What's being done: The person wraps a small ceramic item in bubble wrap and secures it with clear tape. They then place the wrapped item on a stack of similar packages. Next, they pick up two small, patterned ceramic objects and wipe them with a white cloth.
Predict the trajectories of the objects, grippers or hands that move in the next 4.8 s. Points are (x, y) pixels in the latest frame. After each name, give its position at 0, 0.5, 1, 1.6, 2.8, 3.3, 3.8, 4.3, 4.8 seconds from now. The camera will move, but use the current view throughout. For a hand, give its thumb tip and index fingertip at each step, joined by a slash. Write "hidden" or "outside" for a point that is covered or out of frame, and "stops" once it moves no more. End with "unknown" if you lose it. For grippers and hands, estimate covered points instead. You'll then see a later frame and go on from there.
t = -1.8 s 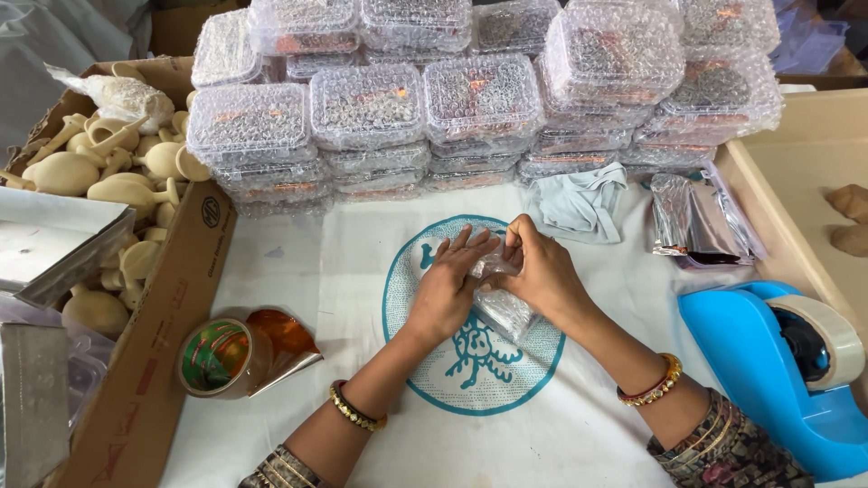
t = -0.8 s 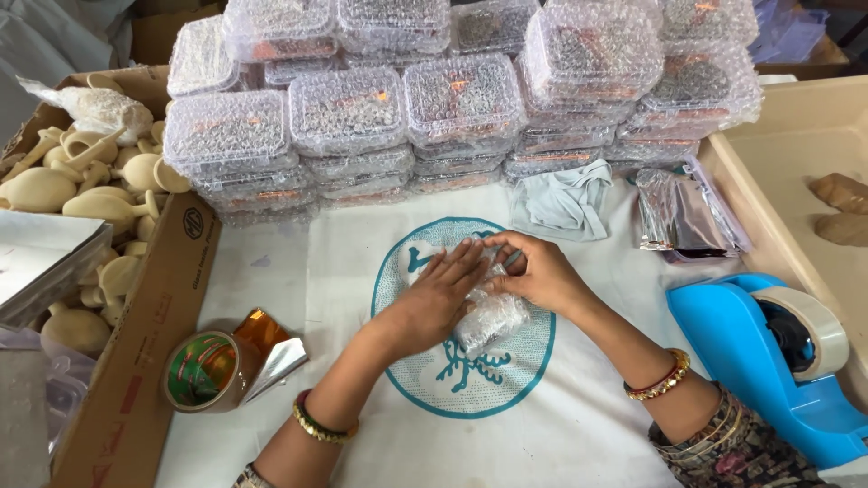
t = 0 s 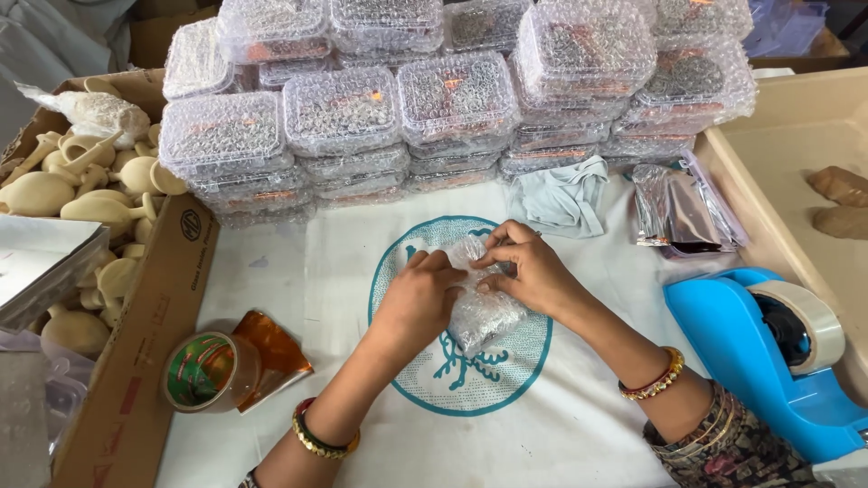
bubble-wrapped plastic box: (477, 296) (474, 286) (465, 278) (468, 284) (459, 275) (472, 270) (451, 271) (457, 277) (470, 276)
left hand: (459, 294)/(465, 278) (473, 350)/(465, 268) (493, 316)/(459, 259) (496, 317)/(479, 263) (491, 310)/(474, 260) (489, 307)/(484, 266) (457, 301)/(453, 266) (462, 307)/(460, 272) (480, 304)/(476, 271)
right hand: (481, 290)/(473, 264) (486, 276)/(480, 261) (498, 258)/(482, 244) (482, 254)/(485, 251) (502, 295)/(481, 269) (535, 363)/(523, 336) outside outside outside

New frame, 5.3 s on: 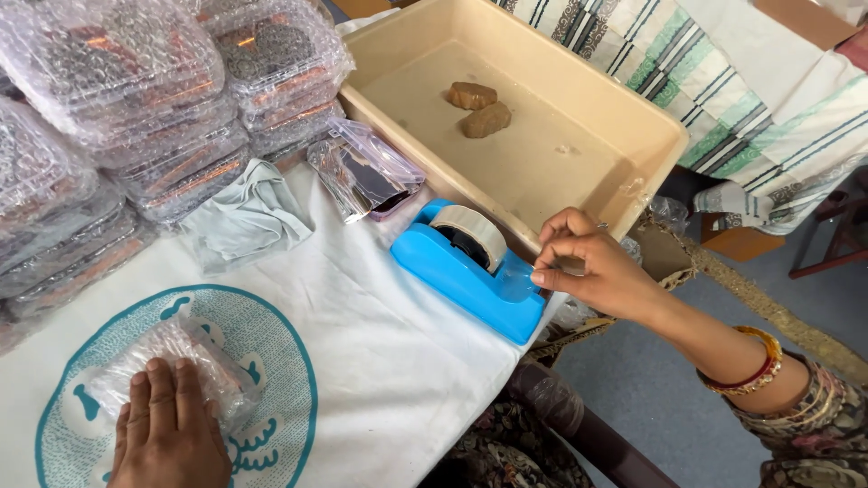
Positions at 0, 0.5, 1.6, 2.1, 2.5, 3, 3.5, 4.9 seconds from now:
bubble-wrapped plastic box: (174, 377) (166, 375) (172, 360) (158, 391) (175, 373) (174, 369) (176, 366) (131, 359)
piece of clear tape: (526, 275) (543, 275) hidden (173, 372) (177, 359) hidden hidden hidden
left hand: (205, 397)/(179, 365) (206, 402)/(177, 365) (211, 392)/(185, 341) (206, 409)/(178, 377) (209, 412)/(184, 383) (193, 423)/(161, 377) (191, 415)/(139, 373) (93, 393)/(39, 366)
right hand: (535, 283)/(542, 276) (557, 277)/(548, 271) (516, 317)/(499, 292) (186, 366)/(178, 362) (192, 354)/(182, 351) (188, 356)/(169, 296) (188, 358)/(166, 310) (162, 339)/(149, 285)

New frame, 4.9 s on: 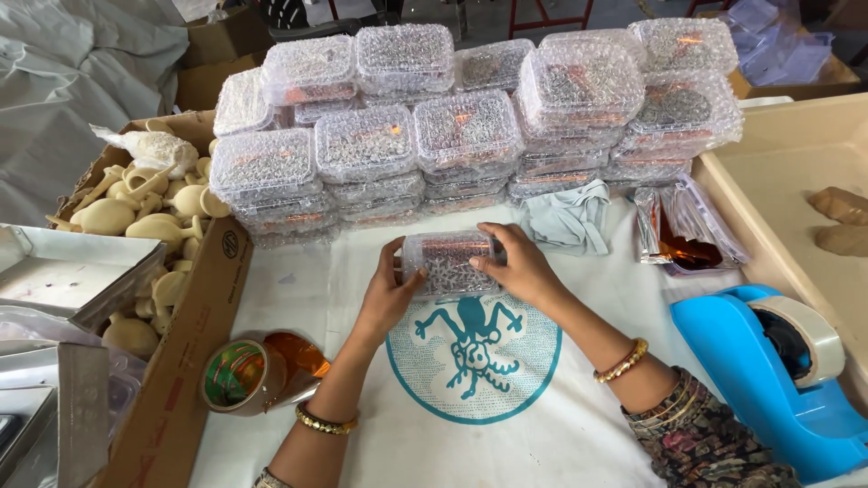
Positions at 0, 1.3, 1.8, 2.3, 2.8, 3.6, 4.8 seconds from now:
bubble-wrapped plastic box: (449, 264) (456, 225) (497, 1) (493, 51) (501, 45) stops
left hand: (423, 271)/(408, 239) (404, 248)/(411, 224) (447, 278)/(435, 247) (448, 278)/(437, 249) (447, 272)/(438, 244) (449, 283)/(454, 278) (468, 333)/(469, 280)
right hand: (474, 263)/(482, 226) (484, 267)/(464, 190) (523, 43)/outside (521, 90)/(501, 24) (473, 53)/outside outside/(624, 466) (666, 375)/(638, 320)

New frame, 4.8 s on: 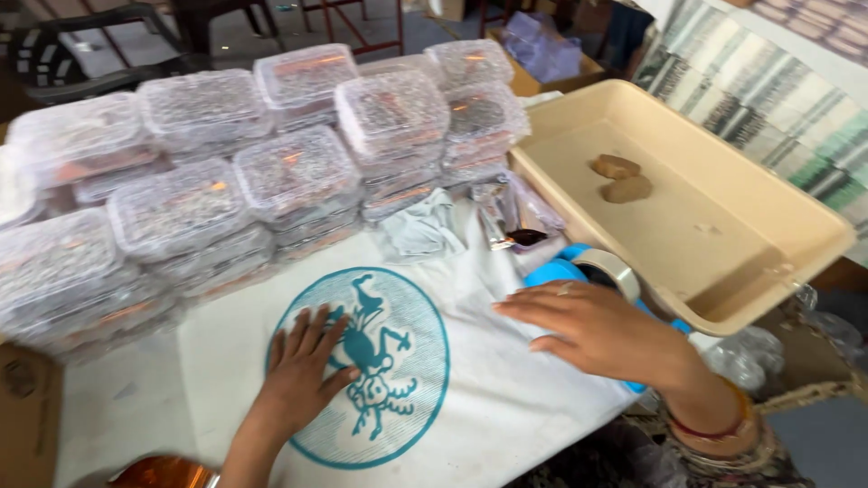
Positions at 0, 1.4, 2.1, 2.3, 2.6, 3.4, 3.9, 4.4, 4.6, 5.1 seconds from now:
small brown patterned block: (614, 167) (627, 182) (612, 144) (500, 258) (352, 349) (320, 315) (343, 321) stops
small brown patterned block: (625, 190) (629, 201) (651, 135) (538, 258) (358, 350) (372, 306) (361, 309) (349, 307) (339, 313) (339, 313)
left hand: (359, 370)/(347, 315) (363, 367)/(352, 310) (372, 362)/(360, 307) (369, 364)/(361, 306) (353, 342)/(347, 280) (337, 331)/(314, 305) (356, 362)/(329, 296) (364, 357)/(330, 291) (362, 366)/(328, 292) (346, 362)/(328, 288)
right hand: (534, 351)/(500, 309) (633, 221)/(609, 172) (662, 151)/(621, 106) (570, 289)/(508, 228) (397, 364)/(350, 320) (386, 301)/(378, 270) (393, 348)/(361, 281) (386, 344)/(354, 287) (398, 300)/(386, 257) (435, 234)/(432, 227)

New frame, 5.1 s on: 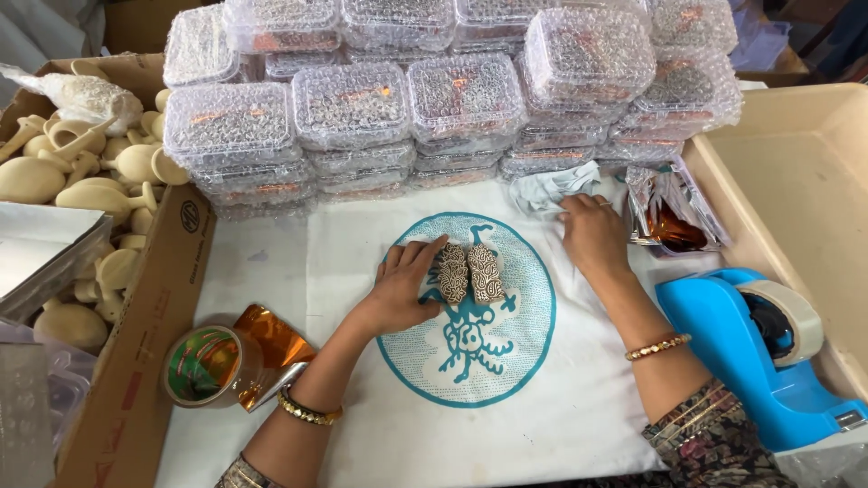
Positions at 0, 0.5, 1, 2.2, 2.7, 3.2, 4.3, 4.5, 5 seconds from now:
small brown patterned block: (452, 274) (446, 281) (446, 269) (445, 279) (445, 279) (430, 277) (430, 263) (388, 224) (414, 237)
white cloth: (553, 190) (475, 260) (560, 205) (415, 238) (447, 215) (438, 255) (439, 230) (410, 264) (402, 266)
left hand: (440, 315)/(443, 238) (481, 301)/(473, 244) (457, 286)/(454, 243) (440, 277)/(431, 240) (433, 271)/(404, 218) (450, 304)/(421, 214) (426, 259)/(428, 232) (387, 240)/(382, 212) (404, 251)/(403, 217)
right hand: (563, 215)/(562, 206) (484, 286)/(484, 272) (570, 215)/(575, 218) (430, 247)/(429, 236) (449, 227)/(456, 216) (433, 260)/(429, 243) (441, 234)/(445, 229) (422, 268)/(423, 260) (422, 276)/(424, 266)

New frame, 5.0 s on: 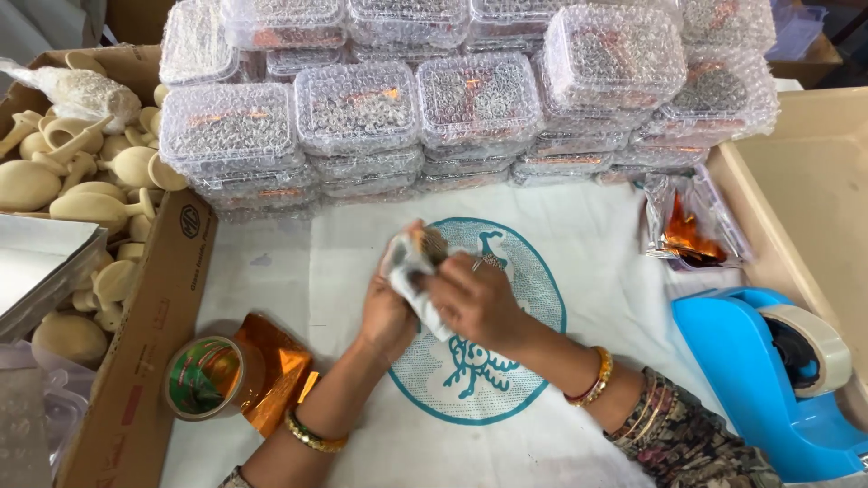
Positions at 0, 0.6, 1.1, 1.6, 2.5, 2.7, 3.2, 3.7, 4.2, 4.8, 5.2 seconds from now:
small brown patterned block: (427, 247) (416, 273) (407, 275) (389, 255) (366, 256) (359, 255) (372, 281) (325, 288) (325, 288) (325, 288) hidden
white cloth: (414, 281) (452, 235) (451, 266) (422, 301) (416, 301) (415, 296) (450, 259) (420, 255) (439, 240) (409, 309) (409, 299)
left hand: (416, 260)/(416, 223) (397, 252)/(426, 232) (380, 245)/(425, 236) (365, 235)/(417, 240) (342, 230)/(379, 227) (336, 225)/(370, 223) (386, 247)/(389, 246) (405, 246)/(364, 198) (418, 261)/(417, 232) (396, 259)/(396, 227) (381, 254)/(432, 244)
right hand: (434, 288)/(437, 278) (463, 234)/(463, 227) (456, 269)/(441, 217) (434, 288)/(433, 257) (419, 359)/(414, 325) (435, 325)/(423, 317) (475, 257)/(462, 232) (450, 264)/(465, 208) (467, 237)/(487, 211) (425, 311)/(430, 238) (452, 276)/(445, 223)

